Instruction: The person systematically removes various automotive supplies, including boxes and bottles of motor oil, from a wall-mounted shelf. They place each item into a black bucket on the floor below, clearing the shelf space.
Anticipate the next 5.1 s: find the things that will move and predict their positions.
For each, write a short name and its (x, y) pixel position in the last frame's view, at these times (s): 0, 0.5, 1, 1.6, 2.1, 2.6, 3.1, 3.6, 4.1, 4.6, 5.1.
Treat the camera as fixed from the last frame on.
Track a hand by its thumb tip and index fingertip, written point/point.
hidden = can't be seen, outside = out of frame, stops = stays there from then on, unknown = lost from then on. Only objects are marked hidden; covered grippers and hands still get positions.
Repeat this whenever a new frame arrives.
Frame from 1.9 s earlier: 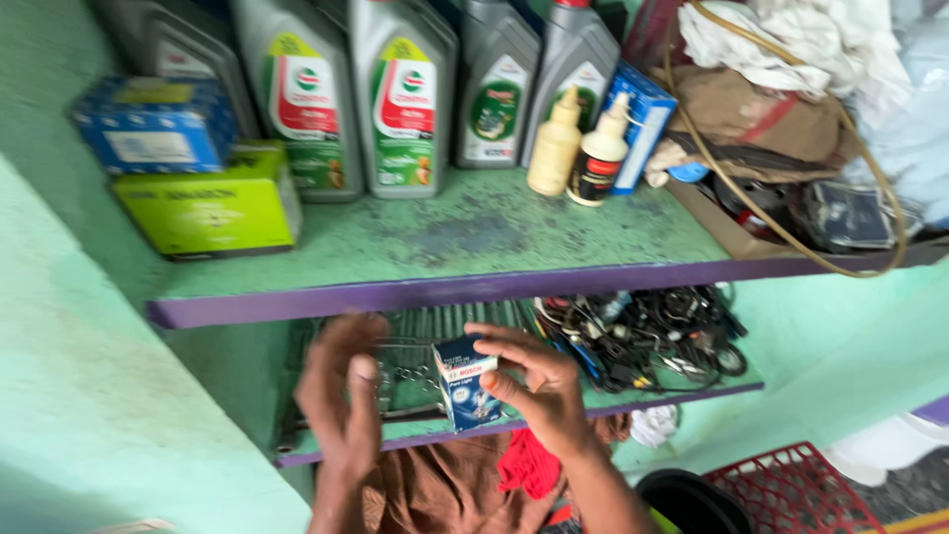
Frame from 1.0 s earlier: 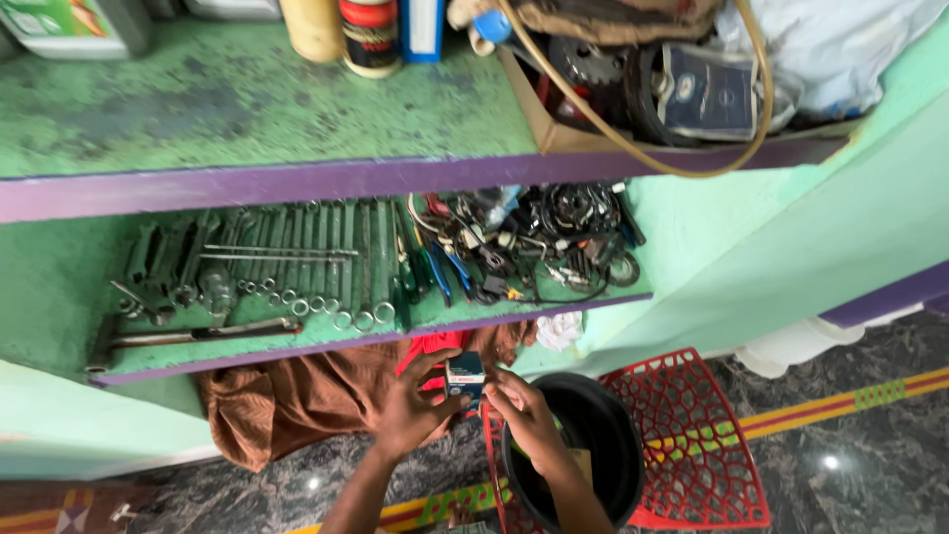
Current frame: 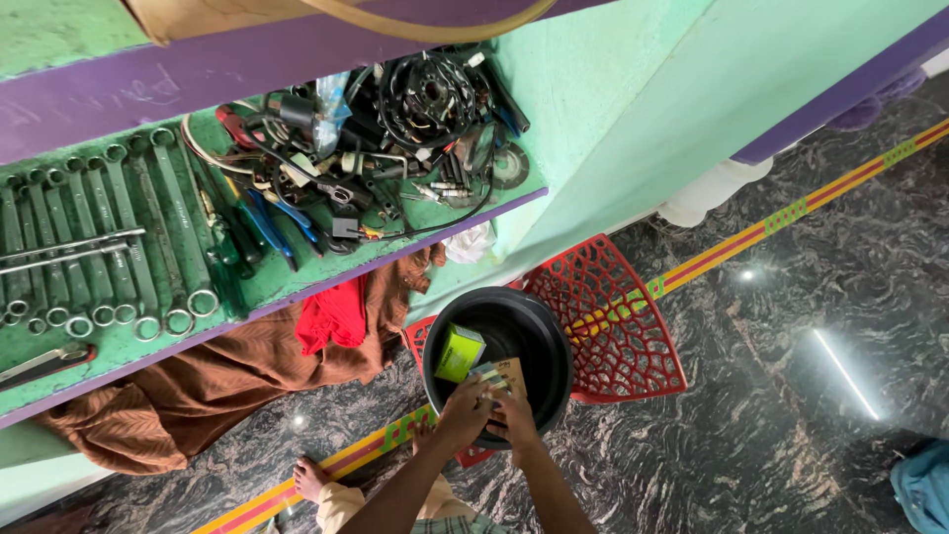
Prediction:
small dark blue Bosch box: (491, 381) (500, 353) hidden hidden hidden hidden hidden hidden hidden hidden hidden
left hand: (491, 398)/(487, 379) (493, 418)/(488, 410) (467, 396)/(466, 399) unknown
right hand: (496, 388)/(499, 384) (515, 353)/(510, 353) (487, 379)/(482, 379) (307, 419)/(300, 412) outside unknown

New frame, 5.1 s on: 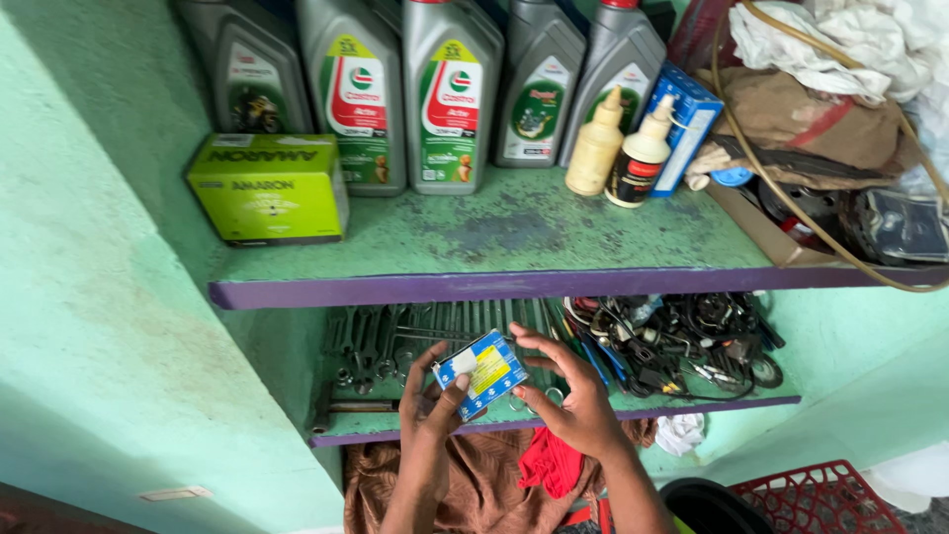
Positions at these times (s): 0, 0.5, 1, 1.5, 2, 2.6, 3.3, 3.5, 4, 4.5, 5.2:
small blue box with yellow label: (480, 374) (556, 419) (622, 466) (608, 490) (638, 533) outside outside stops
left hand: (461, 380)/(447, 352) (574, 431)/(548, 416) (642, 466)/(617, 450) (652, 477)/(627, 458) (678, 507)/(657, 490) outside outside outside (725, 501)/(706, 474) (691, 437)/(670, 398) (380, 335)/(334, 266)
right hand: (519, 386)/(520, 341) (591, 450)/(593, 410) (681, 471)/(671, 450) (686, 503)/(680, 461) outside/(708, 511) outside outside outside (752, 500)/(717, 480) (690, 438)/(669, 397) (383, 332)/(373, 244)

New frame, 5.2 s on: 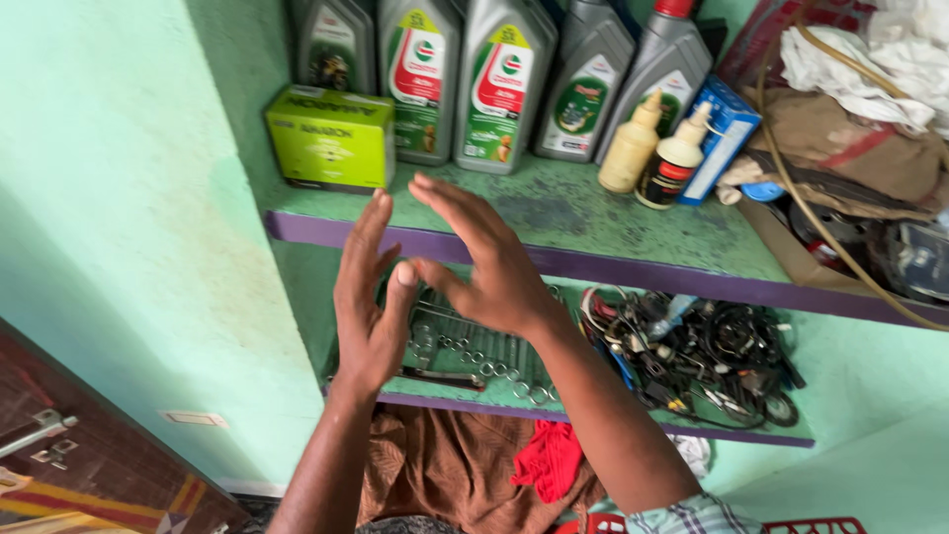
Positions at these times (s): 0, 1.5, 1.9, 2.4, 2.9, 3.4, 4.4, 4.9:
lime green Amaron battery box: (332, 139) (443, 247) (527, 377) (593, 448) (659, 526) outside outside outside
left hand: (412, 262)/(384, 199) (405, 289)/(330, 222) (510, 387)/(478, 326) (615, 440)/(592, 408) (688, 492)/(679, 477) outside outside (749, 502)/(752, 488)
right hand: (414, 266)/(419, 185) (479, 245)/(482, 193) (591, 375)/(593, 322) (670, 460)/(671, 431) outside/(737, 531) outside outside (849, 530)/(787, 493)

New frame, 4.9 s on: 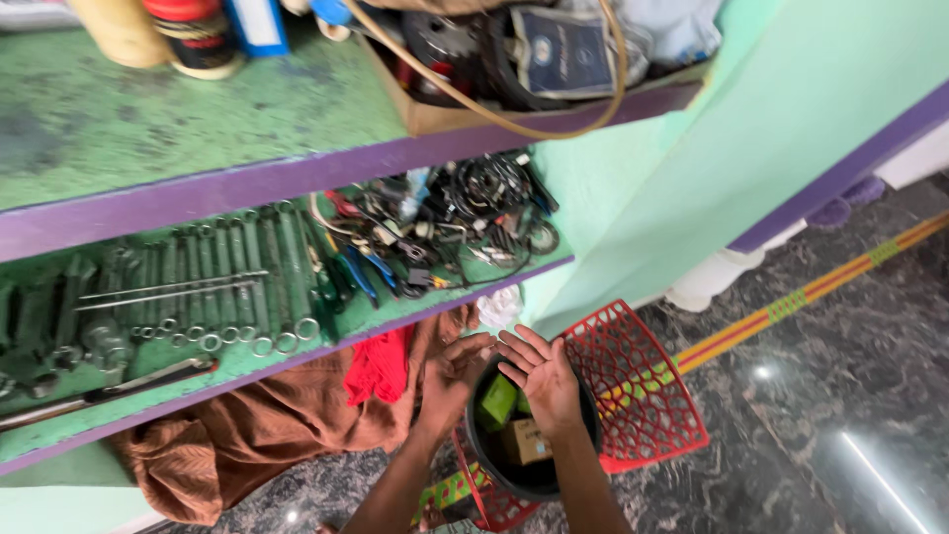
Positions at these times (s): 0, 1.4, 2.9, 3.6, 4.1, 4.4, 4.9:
pale yellow nozzle bottle: (122, 30) outside (21, 66) (372, 320) (412, 324) (432, 332) (435, 329)
white nozzle bottle with red and black label: (196, 36) (196, 36) (295, 178) (502, 306) (500, 273) (489, 251) (482, 256)
left hand: (486, 358)/(489, 341) (84, 32)/outside (73, 143)/outside (393, 335)/(362, 301) (429, 341)/(405, 311) (451, 350)/(426, 319) (453, 346)/(426, 313)
right hand: (562, 343)/(518, 330) (141, 54)/outside (269, 223)/(308, 112) (489, 324)/(511, 289) (493, 288)/(507, 260) (480, 269)/(493, 240) (483, 288)/(506, 249)

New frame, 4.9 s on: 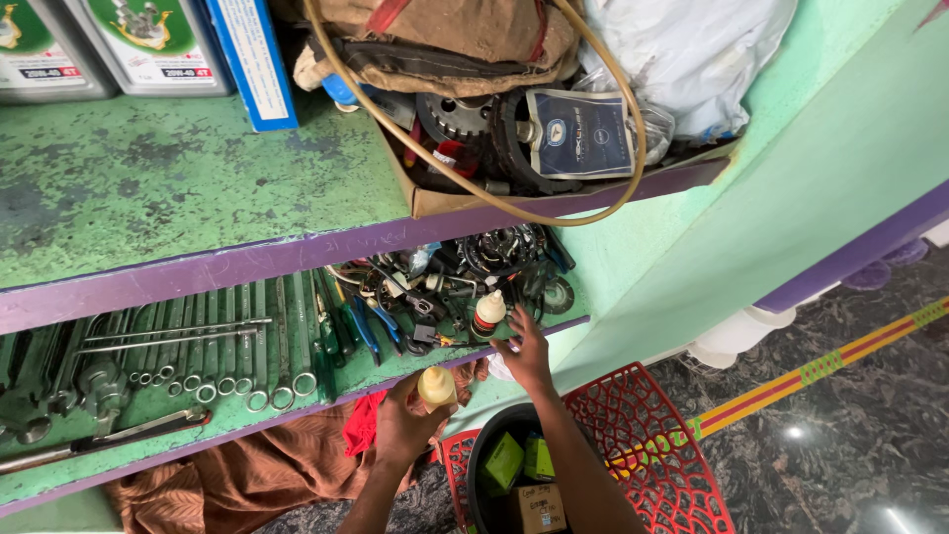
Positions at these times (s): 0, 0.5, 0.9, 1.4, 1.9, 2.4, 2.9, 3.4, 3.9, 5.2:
pale yellow nozzle bottle: (434, 390) (500, 369) (570, 311) (567, 290) (562, 282) stops
flat blue box with white dot pattern: (252, 61) (252, 61) (252, 61) (252, 61) (252, 61) (252, 61) (252, 61) (252, 61) (224, 3) (270, 51)
left hand: (452, 410)/(427, 372) (507, 399)/(482, 349) (488, 406)/(476, 382) (481, 405)/(474, 389) (484, 385)/(482, 377) (318, 292)/(313, 282) (139, 141)/(64, 39) (138, 160)/(123, 99) (138, 166)/(132, 132) (132, 175)/(83, 88)
right hand: (489, 344)/(514, 306) (493, 392)/(508, 362) (559, 322)/(587, 306) (558, 306)/(583, 287) (514, 355)/(520, 335) (349, 329)/(341, 284) (171, 68)/outside (205, 101)/outside (181, 51)/outside (238, 123)/(286, 127)

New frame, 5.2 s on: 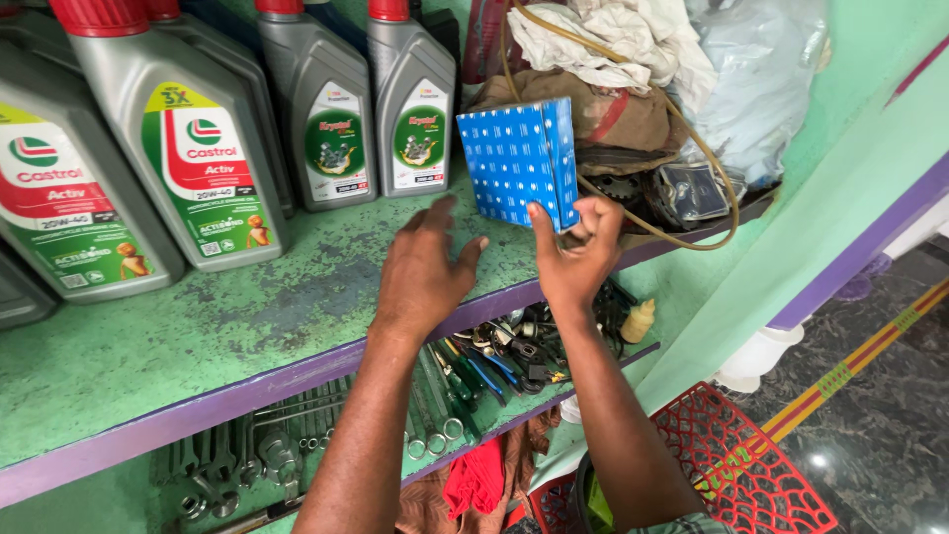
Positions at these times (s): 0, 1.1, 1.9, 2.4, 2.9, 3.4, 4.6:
flat blue box with white dot pattern: (519, 163) (655, 364) (639, 458) (647, 480) (653, 478) (623, 478) (632, 465)
left hand: (483, 245)/(451, 196) (684, 404)/(653, 354) (654, 455)/(634, 453) (674, 485)/(647, 468) (687, 491)/(652, 463) (648, 491)/(632, 479) (641, 470)/(627, 465)
right hand: (536, 208)/(575, 206) (720, 356)/(737, 307) (676, 533)/(662, 511) (675, 504)/(659, 490) (679, 506)/(665, 488) (647, 505)/(633, 493) (653, 478)/(642, 474)

